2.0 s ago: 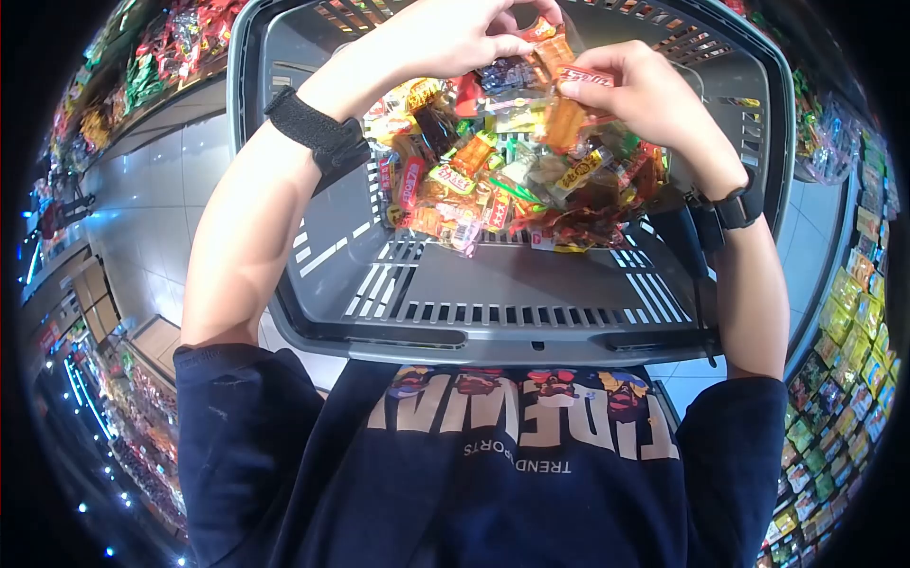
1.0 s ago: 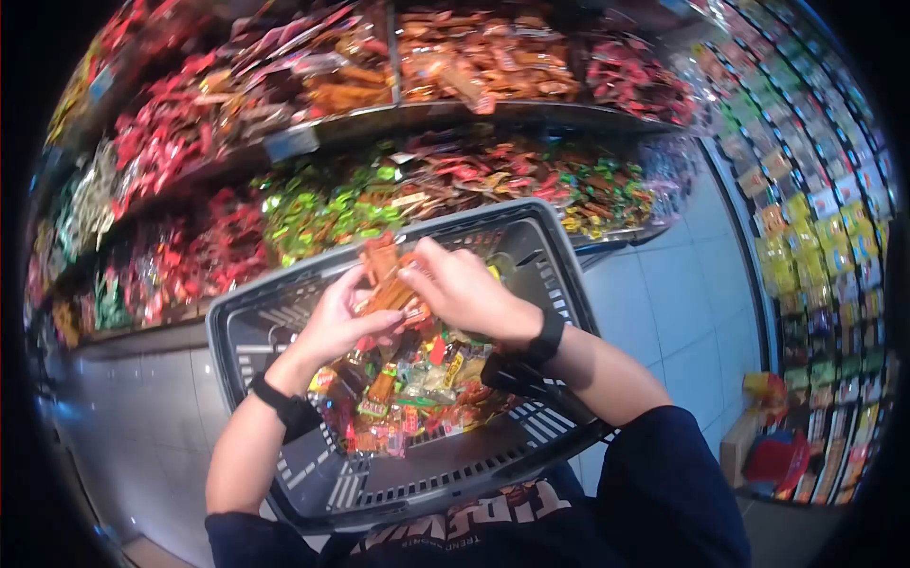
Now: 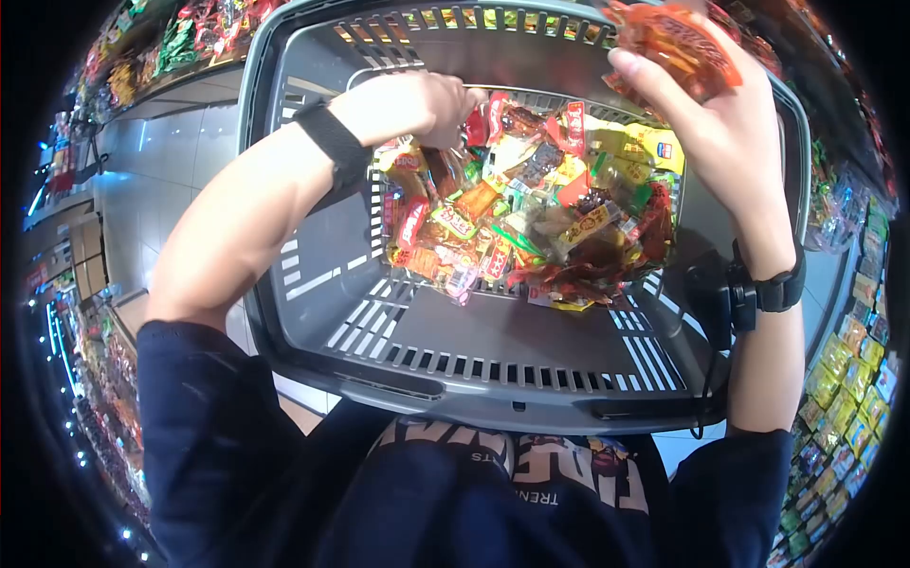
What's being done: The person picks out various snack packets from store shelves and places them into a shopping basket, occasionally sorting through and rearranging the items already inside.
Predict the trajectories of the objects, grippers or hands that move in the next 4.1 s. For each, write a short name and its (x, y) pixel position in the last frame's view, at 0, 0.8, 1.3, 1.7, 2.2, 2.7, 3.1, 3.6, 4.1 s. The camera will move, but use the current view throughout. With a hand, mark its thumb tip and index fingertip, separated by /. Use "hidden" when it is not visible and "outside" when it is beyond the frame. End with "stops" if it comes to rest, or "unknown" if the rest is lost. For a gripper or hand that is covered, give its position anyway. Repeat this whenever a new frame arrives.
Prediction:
bunch of orange snack packets: (674, 54) (605, 96) (623, 93) (603, 88) (708, 38) (728, 47) (772, 72) hidden hidden
snack packet with dark green ends: hidden hidden hidden (446, 141) (499, 98) (494, 43) outside (785, 61) hidden
left hand: (450, 147)/(464, 104) (478, 255)/(507, 236) (444, 129)/(435, 124) (442, 153)/(432, 130) (554, 78)/(545, 65) outside outside unknown
right hand: (628, 41)/(642, 1) (594, 112)/(596, 72) (594, 114)/(589, 89) (596, 122)/(598, 73) (671, 29)/(657, 1) (700, 23)/outside (749, 55)/(728, 23) unknown

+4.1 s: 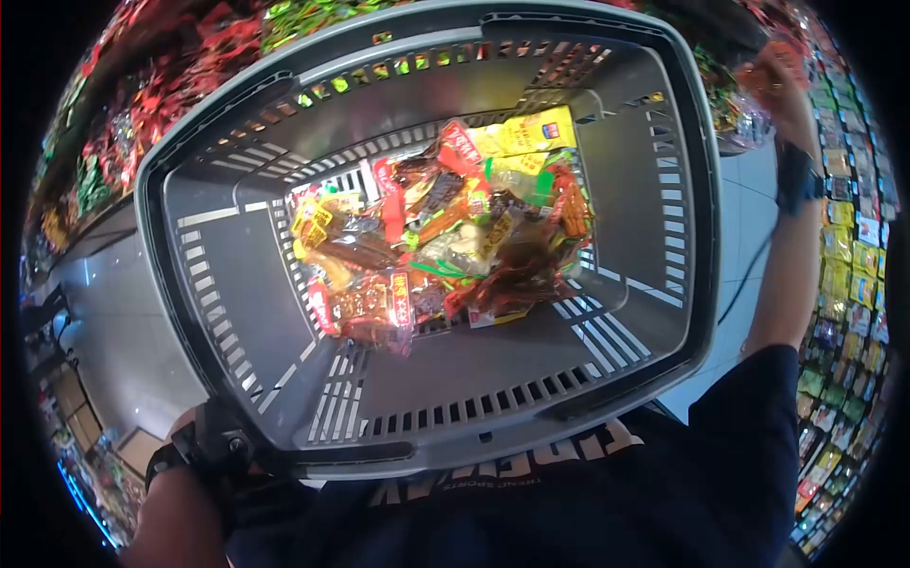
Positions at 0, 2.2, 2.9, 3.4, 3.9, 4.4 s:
grey plastic shopping basket: hidden hidden (454, 238) (444, 222) (459, 197) (459, 197)
bunch of orange snack packets: hidden hidden (564, 55) (525, 187) (475, 337) hidden

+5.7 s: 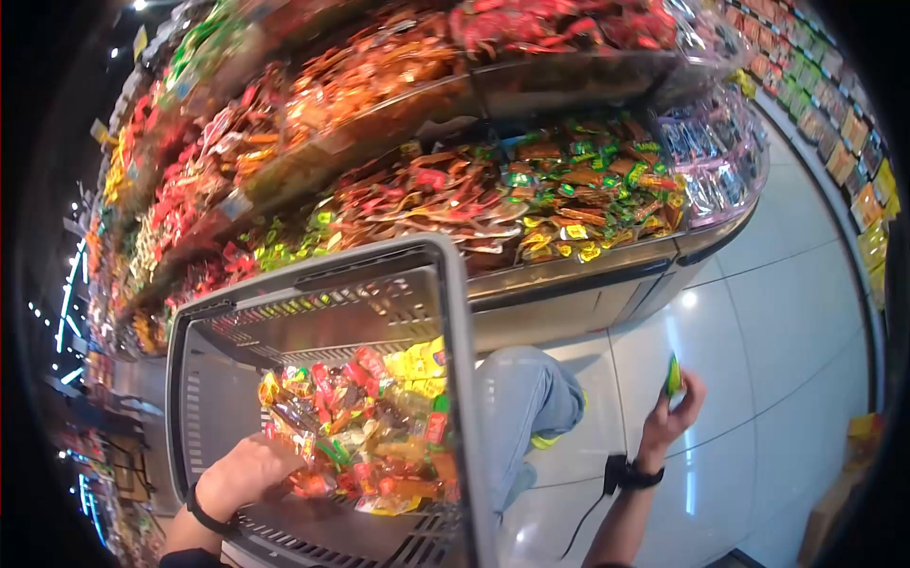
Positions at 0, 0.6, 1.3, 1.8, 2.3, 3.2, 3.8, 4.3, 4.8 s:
bunch of orange snack packets: (306, 476) (214, 417) (181, 416) (159, 414) (185, 397) (180, 353) (183, 341) (178, 327) (181, 322)
left hand: (291, 485)/(303, 465) (219, 447)/(210, 415) (267, 518)/(267, 506) (164, 446)/(169, 424) (192, 426)/(206, 402) (168, 367)/(182, 341) (172, 378)/(174, 321) (164, 363)/(166, 313) (163, 346)/(169, 317)
right hand: (668, 381)/(684, 372) (639, 4)/outside unknown

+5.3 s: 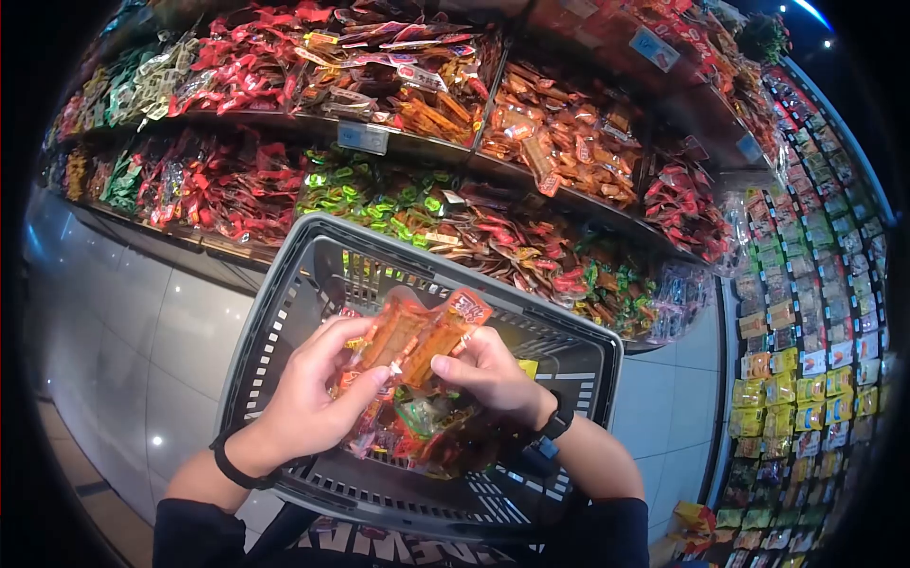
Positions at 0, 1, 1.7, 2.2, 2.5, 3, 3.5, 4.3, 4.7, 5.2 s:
bunch of orange snack packets: (419, 338) (588, 120) hidden hidden hidden hidden hidden hidden hidden hidden
single orange snack packet: hidden hidden hidden hidden hidden hidden hidden (502, 382) (429, 342) (460, 389)
left hand: (380, 374)/(381, 326) (375, 432)/(383, 400) (335, 474)/(334, 469) (342, 423)/(383, 394) (338, 419)/(381, 394) (393, 460)/(407, 445) (412, 453)/(440, 449) (453, 351)/(453, 292) (450, 347)/(457, 341) (421, 383)/(452, 376)
right hand: (432, 360)/(409, 334) (599, 123)/(587, 119) (557, 268)/(552, 256) (453, 361)/(460, 350) (435, 399)/(433, 371) (468, 356)/(474, 348) (486, 363)/(489, 349) (500, 329)/(482, 349) (497, 362)/(506, 361) (506, 414)/(509, 408)

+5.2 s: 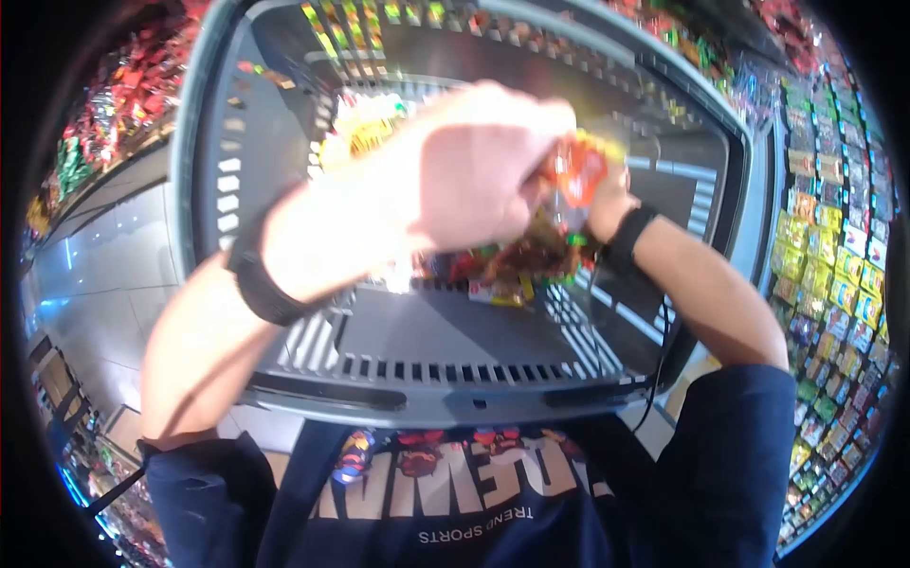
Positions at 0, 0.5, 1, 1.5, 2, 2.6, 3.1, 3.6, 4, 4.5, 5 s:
single orange snack packet: (576, 170) (547, 106) (516, 82) (483, 43) (487, 65) (508, 79) (548, 198) (474, 140) (422, 101) (430, 104) (433, 100)
lime-green tofu snack packet: hidden hidden (542, 99) (522, 90) (519, 114) (589, 77) outside hidden hidden hidden hidden
red-topped clear snack packet: hidden (587, 190) (602, 113) (607, 127) hidden hidden hidden hidden hidden hidden hidden
left hand: (504, 167)/(557, 148) (562, 113)/(559, 108) (585, 107)/(568, 113) (548, 75)/(553, 58) (548, 106)/(542, 86) (552, 125)/(536, 131) (525, 240)/(495, 221) (448, 164)/(425, 147) (389, 105)/(375, 95) (391, 109)/(382, 106) (392, 108)/(385, 101)
right hand: (590, 206)/(591, 197) (605, 197)/(589, 170) (587, 136)/(589, 68) (605, 139)/(616, 74) (590, 131)/(595, 108) (641, 62)/(635, 49) outside outside (518, 156)/(503, 121) (545, 141)/(546, 132) (536, 158)/(507, 111)

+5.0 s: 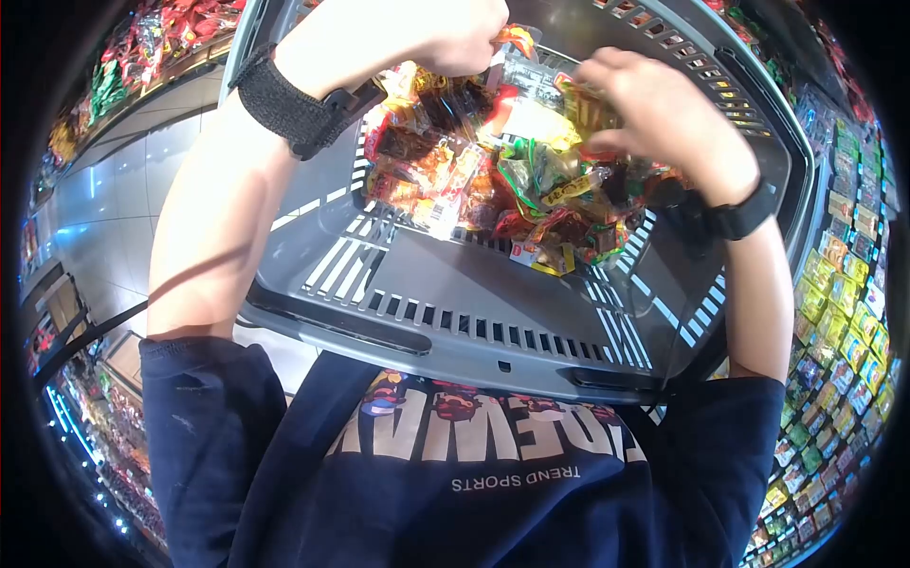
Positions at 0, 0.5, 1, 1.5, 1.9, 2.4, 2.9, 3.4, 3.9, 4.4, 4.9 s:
single orange snack packet: (515, 45) (507, 74) (516, 76) (521, 82) (521, 74) (534, 99) (524, 92) (527, 77) (558, 46) (558, 23) (529, 80)
green and white snack packet: (532, 173) (532, 173) (532, 173) (535, 176) (538, 178) (541, 181) (532, 184) (553, 178) hidden hidden hidden
left hand: (472, 44)/(463, 38) (470, 64)/(468, 54) (471, 90)/(473, 79) (471, 92)/(478, 82) (476, 110)/(470, 97) (521, 51)/(537, 68) (501, 33)/(516, 43) (485, 94)/(472, 86) (496, 64)/(496, 51) (490, 76)/(504, 57) (486, 96)/(486, 82)
right hand: (607, 127)/(586, 73) (548, 180)/(537, 150) (571, 168)/(555, 154) (593, 188)/(587, 170) (596, 235)/(587, 178) (595, 205)/(595, 180) (537, 189)/(529, 163) (544, 184)/(539, 168) unknown

